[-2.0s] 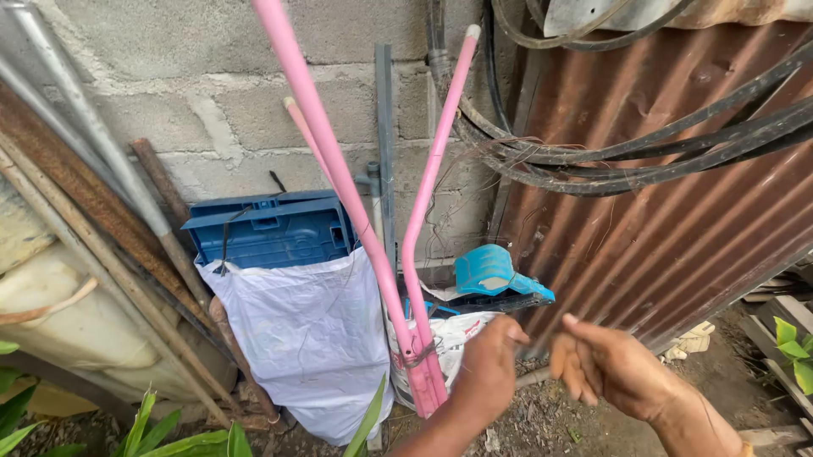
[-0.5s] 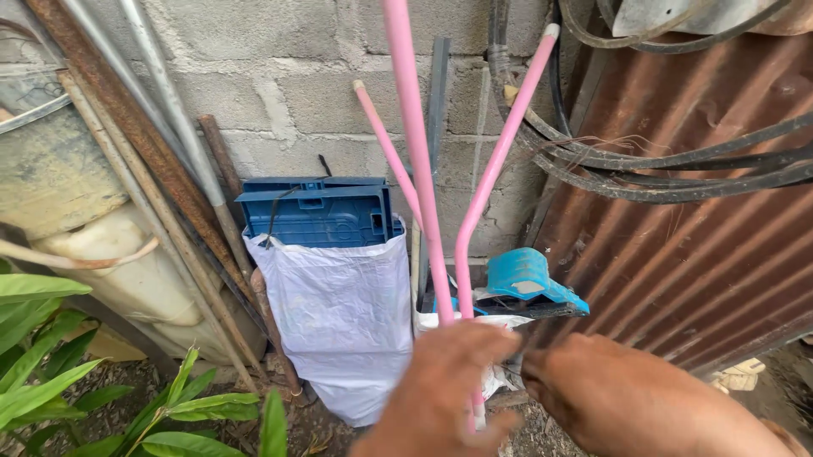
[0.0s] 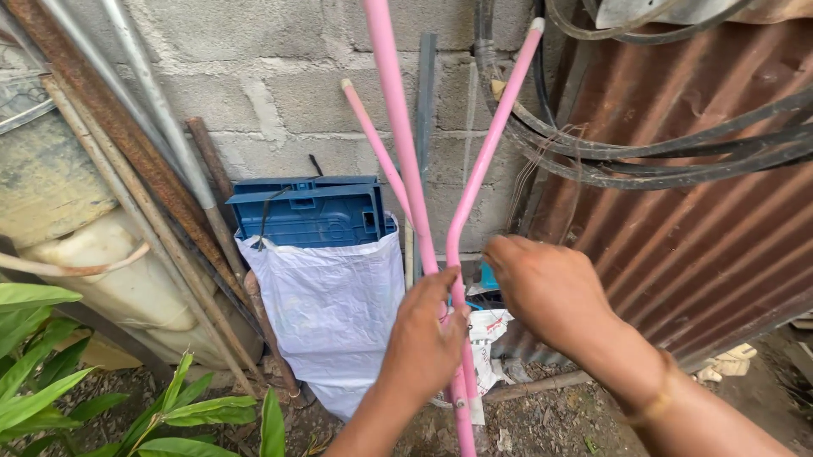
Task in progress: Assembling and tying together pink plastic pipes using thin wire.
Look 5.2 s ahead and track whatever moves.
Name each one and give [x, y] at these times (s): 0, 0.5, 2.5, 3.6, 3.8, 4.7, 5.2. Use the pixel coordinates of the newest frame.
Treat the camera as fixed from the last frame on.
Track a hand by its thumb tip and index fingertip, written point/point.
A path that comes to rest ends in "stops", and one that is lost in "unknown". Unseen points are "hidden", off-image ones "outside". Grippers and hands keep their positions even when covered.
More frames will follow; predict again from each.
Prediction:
thin copper wire: hidden [460, 317] [234, 318] [558, 186] [406, 36] [745, 39] [706, 197]
left hand: [459, 306]/[450, 265] [380, 320]/[381, 310] [176, 305]/[190, 303] [592, 144]/[565, 166] [366, 37]/[363, 69] [504, 57]/[466, 133] [473, 157]/[456, 196]
right hand: [498, 268]/[500, 259] [530, 341]/[542, 357] unknown

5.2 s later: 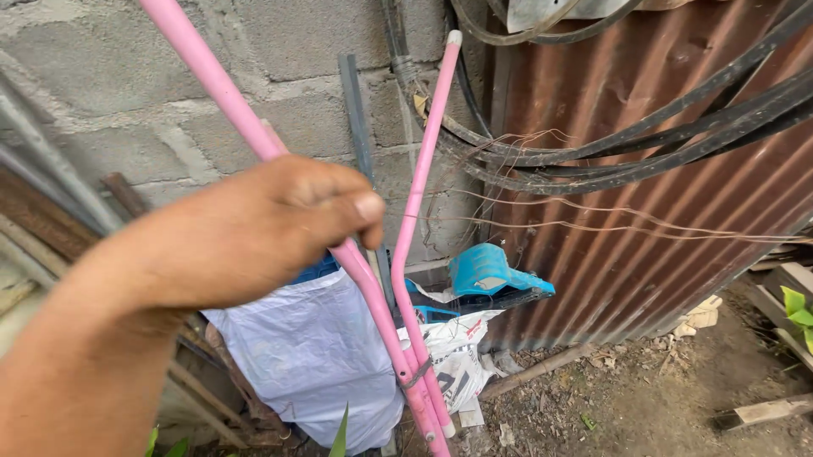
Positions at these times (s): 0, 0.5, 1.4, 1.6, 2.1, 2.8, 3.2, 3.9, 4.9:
thin copper wire: [597, 218] [641, 239] [710, 254] [699, 231] [685, 261] [660, 311] [648, 244] [638, 228] [590, 241]
left hand: [368, 209]/[364, 247] [608, 232]/[594, 269] [574, 324]/[560, 340] [539, 306]/[533, 346] [528, 261]/[538, 283] [651, 298]/[647, 297] [600, 230]/[581, 245] [560, 151]/[532, 166] [471, 150]/[440, 161]

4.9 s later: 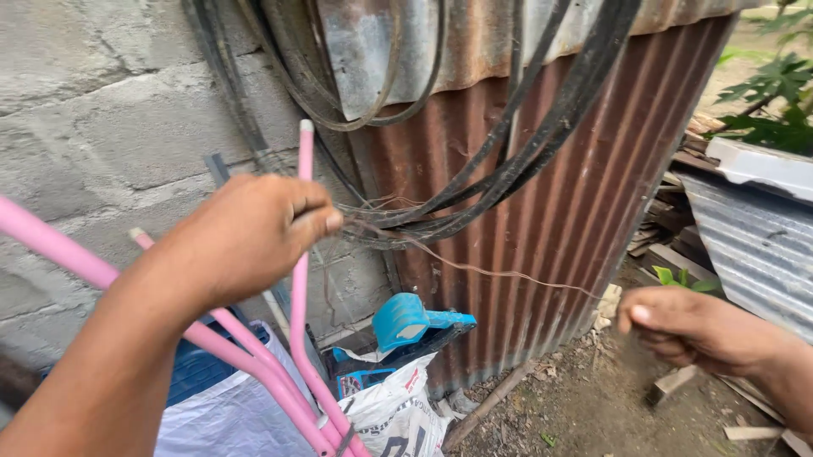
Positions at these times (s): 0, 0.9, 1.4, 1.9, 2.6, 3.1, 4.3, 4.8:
pink pipe frame with bent arms: [328, 419] [328, 419] [328, 419] [328, 419] [328, 419] [340, 432] [368, 445] [365, 452]
thin copper wire: [476, 269] [577, 233] [603, 88] [563, 216] [379, 233] stops
left hand: [337, 216]/[316, 229] [378, 276]/[395, 272] [327, 118]/[338, 97] [415, 132]/[433, 109] [220, 329]/[159, 325] [263, 363]/[325, 347] [340, 364]/[367, 362] [370, 391]/[358, 392]

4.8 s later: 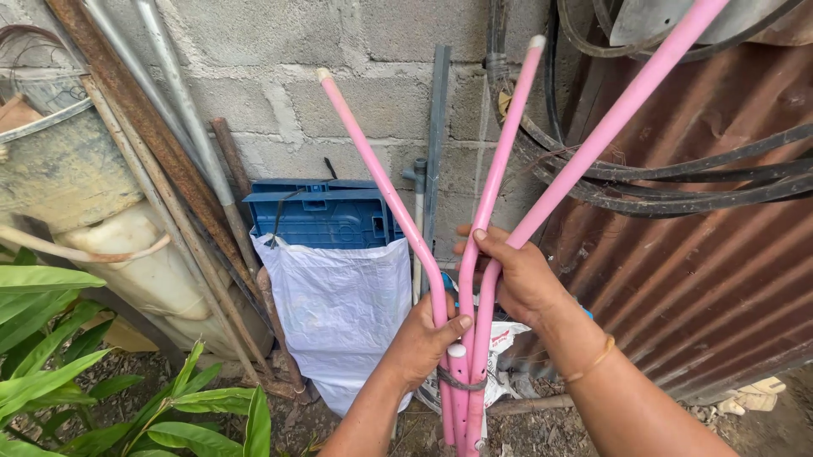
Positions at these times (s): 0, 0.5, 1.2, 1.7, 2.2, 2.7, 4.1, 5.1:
pink pipe frame with bent arms: [459, 358] [455, 360] [465, 368] [458, 364] [431, 364] [432, 360] [449, 370] [432, 300]
left hand: [471, 316]/[457, 314] [446, 300]/[454, 316] [468, 315]/[477, 326] [477, 325]/[468, 315] [435, 249]/[373, 227] [435, 263]/[391, 236] [462, 286]/[431, 285] [461, 289]/[457, 285]
right hand: [480, 233]/[463, 233] [470, 243]/[467, 237] [471, 227]/[469, 268] [512, 225]/[489, 265] [466, 274]/[471, 306] [658, 366]/[646, 386] outside [458, 389]/[473, 414]

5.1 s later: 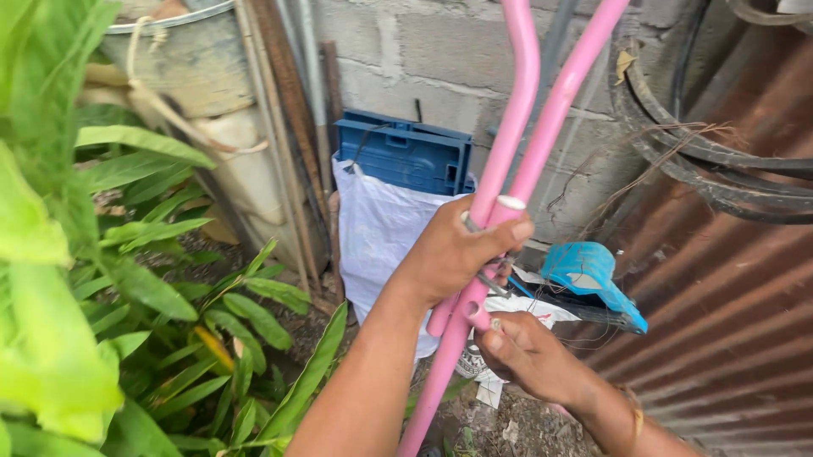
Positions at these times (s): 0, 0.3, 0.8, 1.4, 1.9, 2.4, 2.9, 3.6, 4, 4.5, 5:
pink pipe frame with bent arms: [489, 248] [506, 249] [511, 262] [474, 279] [426, 281] [428, 279] [432, 272] [444, 265] [438, 261] [455, 256] [491, 277]
left hand: [528, 231]/[522, 232] [553, 224]/[536, 228] [557, 223]/[534, 227] [509, 235]/[501, 235] [412, 244]/[453, 238] [419, 245]/[450, 233] [476, 324]/[449, 264] [491, 327]/[464, 294] [457, 297]/[464, 277] [498, 355]/[446, 276] [514, 383]/[468, 316]
right hand: [494, 335]/[501, 364] [548, 326]/[525, 368] [560, 335]/[530, 386] [509, 368]/[511, 346] [451, 399]/[465, 375] [455, 374]/[466, 357] [479, 367]/[475, 345] [488, 343]/[487, 340] [462, 388]/[456, 363] [490, 358]/[485, 325] [529, 365]/[510, 333]

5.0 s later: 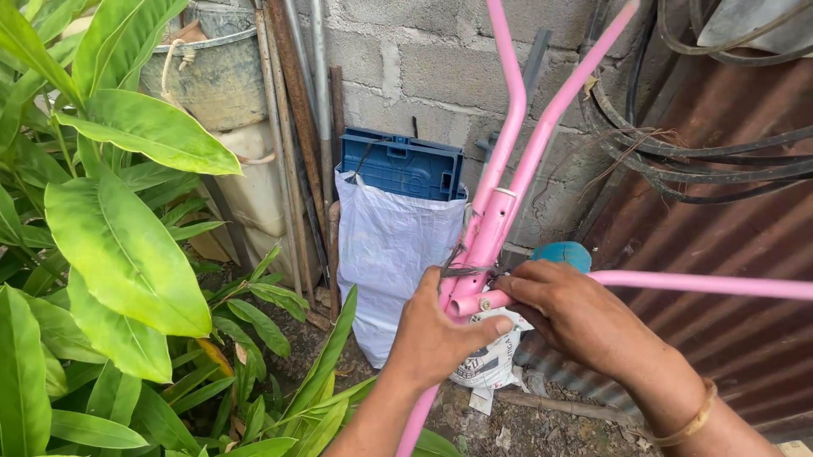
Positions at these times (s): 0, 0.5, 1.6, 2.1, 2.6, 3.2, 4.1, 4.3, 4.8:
pink pipe frame with bent arms: [483, 244] [497, 263] [507, 264] [505, 265] [494, 261] [497, 262] [498, 258] [486, 256] [472, 255]
left hand: [505, 323]/[464, 278] [487, 305]/[470, 303] [495, 306]/[481, 299] [491, 307]/[478, 305] [475, 299]/[469, 301] [483, 302]/[473, 298] [485, 299]/[468, 297] [474, 296]/[463, 304] [441, 278]/[462, 303]
right hand: [517, 316]/[500, 291] [503, 336]/[523, 332] [500, 332]/[513, 317] [504, 338]/[516, 321] [497, 334]/[501, 320] [491, 322]/[514, 321] [508, 330]/[503, 326] [494, 330]/[502, 299] [504, 369]/[503, 372]

